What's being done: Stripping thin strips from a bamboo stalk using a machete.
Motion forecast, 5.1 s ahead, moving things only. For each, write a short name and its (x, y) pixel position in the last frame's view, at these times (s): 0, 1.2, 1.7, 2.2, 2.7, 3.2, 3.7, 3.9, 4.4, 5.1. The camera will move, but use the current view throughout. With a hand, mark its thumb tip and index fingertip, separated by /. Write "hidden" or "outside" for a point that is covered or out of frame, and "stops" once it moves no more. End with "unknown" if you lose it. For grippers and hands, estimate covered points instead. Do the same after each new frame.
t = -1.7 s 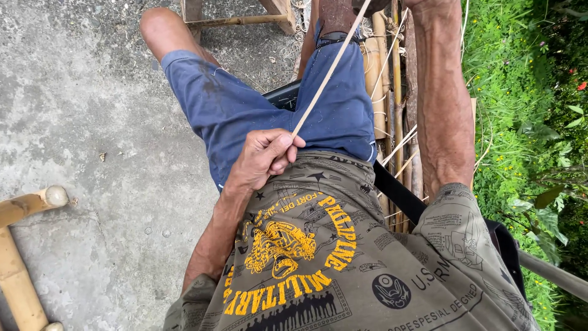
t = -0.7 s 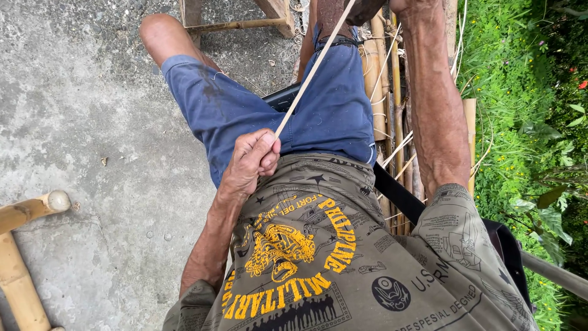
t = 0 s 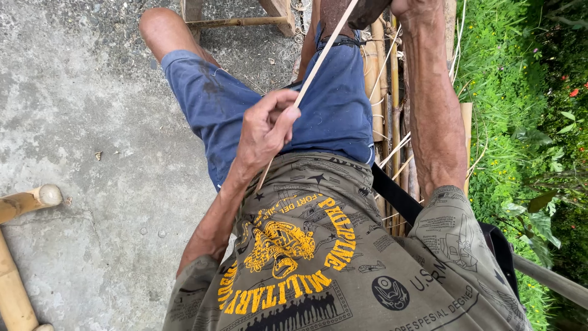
thin pale bamboo strip: (307, 85) (332, 65) (335, 65) (319, 47) (310, 79) (307, 100) (318, 62) (317, 71) (311, 90) (307, 80)
machete with dark blade: (369, 11) (371, 1) (382, 20) (389, 31) (341, 13) (341, 17) (341, 22) (341, 24) (335, 22) (362, 22)
left hand: (294, 109)/(300, 101) (298, 140)/(297, 136) (304, 135)/(302, 136) (315, 54)/(313, 63) (337, 18)/(332, 28) (333, 36)/(328, 45) (319, 66)/(316, 76) (315, 78)/(312, 87) (297, 115)/(295, 122) (300, 98)/(296, 105)
right hand: (507, 17)/(489, 26) (475, 22)/(464, 29) unknown

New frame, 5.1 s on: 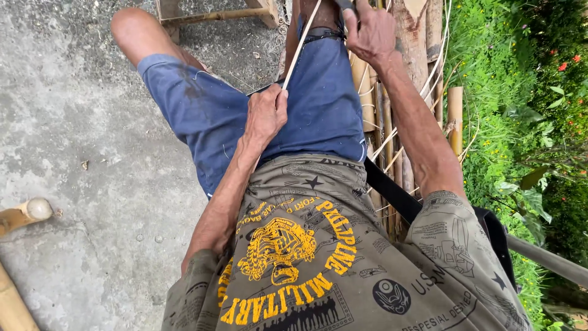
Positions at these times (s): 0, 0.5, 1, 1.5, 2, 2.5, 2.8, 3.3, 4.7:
thin pale bamboo strip: (290, 72) (296, 71) (306, 69) (286, 89) (290, 99) (300, 64) (283, 108) (299, 18) (296, 59)
machete with dark blade: (345, 6) (314, 14) (301, 16) (305, 6) (320, 5) (329, 4) (335, 4) hidden hidden
left hand: (285, 91)/(281, 99) (291, 95)/(288, 100) (301, 86)/(297, 89) (310, 20)/(308, 33) (312, 32)/(308, 42) (296, 76)/(292, 83) (272, 139)/(270, 144) (298, 29)/(293, 43) (293, 68)/(293, 79)
right hand: (354, 7)/(359, 5) (338, 27)/(350, 23) (336, 33)/(346, 24) (324, 23)/(339, 16) (325, 14)/(339, 9) unknown

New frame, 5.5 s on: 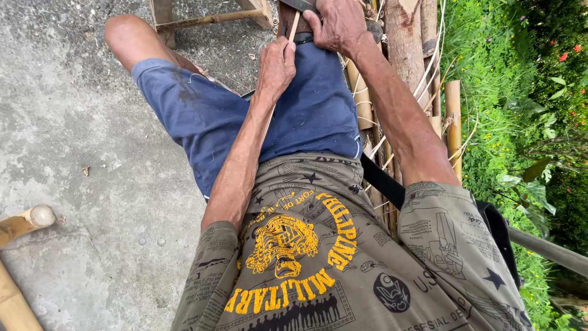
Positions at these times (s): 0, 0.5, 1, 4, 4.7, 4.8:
thin pale bamboo strip: (292, 35) (287, 62) (278, 92) (298, 32) (296, 55) (291, 69)
machete with dark blade: (300, 5) (299, 8) outside hidden outside (295, 1)
left hand: (291, 42)/(287, 51) (282, 74)/(281, 82) (256, 167)/(256, 170) (299, 42)/(295, 51) (290, 87)/(288, 92) (280, 100)/(278, 106)
right hand: (308, 11)/(319, 7) (305, 14)/(320, 10) (318, 3)/(324, 5) unknown

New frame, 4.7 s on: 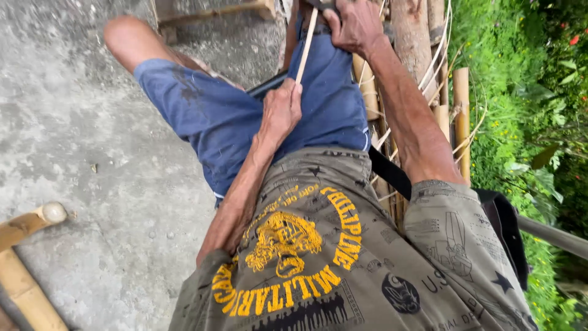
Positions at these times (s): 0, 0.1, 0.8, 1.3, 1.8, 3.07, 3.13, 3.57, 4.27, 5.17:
thin pale bamboo strip: (302, 64) (298, 79) (296, 43) (288, 74) (306, 20) (294, 83) (292, 87) (282, 63) (304, 27) (295, 59)
machete with dark blade: (320, 5) (298, 9) outside outside outside (324, 0) outside outside (305, 6) outside
left hand: (296, 97)/(295, 102) (287, 110)/(286, 116) (290, 56)/(291, 63) (304, 18)/(309, 30) (302, 30)/(307, 46) (285, 119)/(290, 126) (281, 132)/(285, 143) (273, 94)/(277, 107) (301, 32)/(307, 49) (289, 78)/(296, 96)
right hand: (327, 18)/(336, 13) (325, 23)/(337, 22) outside (343, 3)/outside (336, 11)/outside (336, 9)/(344, 2) (338, 8)/(347, 1) (337, 11)/outside (329, 22)/(333, 10) (326, 20)/(333, 5)

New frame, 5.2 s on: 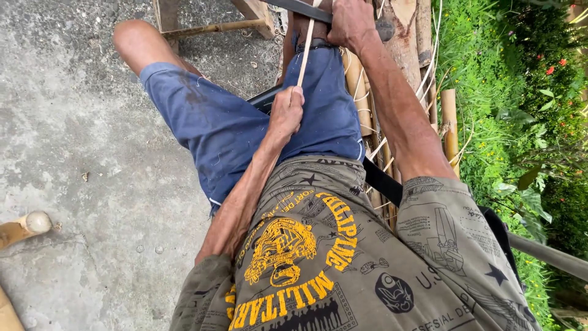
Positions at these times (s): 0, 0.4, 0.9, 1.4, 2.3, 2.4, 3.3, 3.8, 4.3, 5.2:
thin pale bamboo strip: (303, 66) (294, 86) (285, 59) (299, 65) (311, 32) (311, 34) (307, 68) (277, 90) (299, 52) (315, 26)
machete with dark blade: (309, 11) outside (352, 0) (340, 6) (320, 16) (320, 17) (334, 10) (342, 6) (311, 11) (327, 13)
left hand: (296, 84)/(301, 103) (270, 147)/(273, 164) (274, 88)/(277, 102) (296, 75)/(293, 81) (309, 38)/(310, 57) (310, 39)/(310, 58) (300, 89)/(304, 101) (253, 162)/(255, 174) (293, 67)/(292, 71) (311, 37)/(313, 51)
right hand: (334, 33)/(341, 19) (340, 24)/(346, 13) outside/(351, 4) (341, 16)/(343, 19) (336, 30)/(342, 22) (336, 30)/(342, 23) unknown

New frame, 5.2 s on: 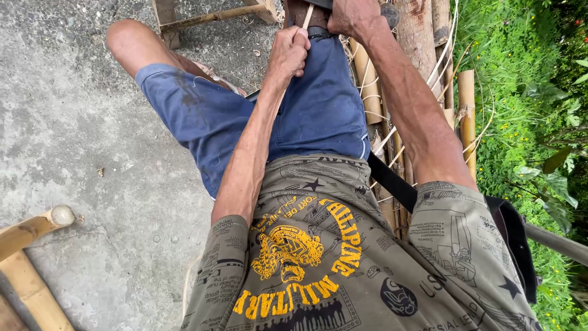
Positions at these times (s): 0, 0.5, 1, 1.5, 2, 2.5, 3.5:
thin pale bamboo strip: (307, 20) (307, 25) (302, 33) (310, 25) (305, 38) (297, 27) (308, 23)
machete with dark blade: (322, 3) (318, 6) (305, 9) (306, 6) (291, 11) (287, 7) (304, 2)
left hand: (304, 32)/(306, 48) (304, 37)/(309, 53) (301, 44)/(303, 56) (308, 32)/(312, 47) (304, 51)/(307, 62) (296, 37)/(298, 50) (305, 33)/(308, 45)
right hand: (337, 18)/(342, 11) (334, 22)/(339, 12) (335, 24)/(336, 11) (333, 22)/(334, 6) (329, 22)/(335, 10) (333, 18)/outside (331, 16)/(332, 0)

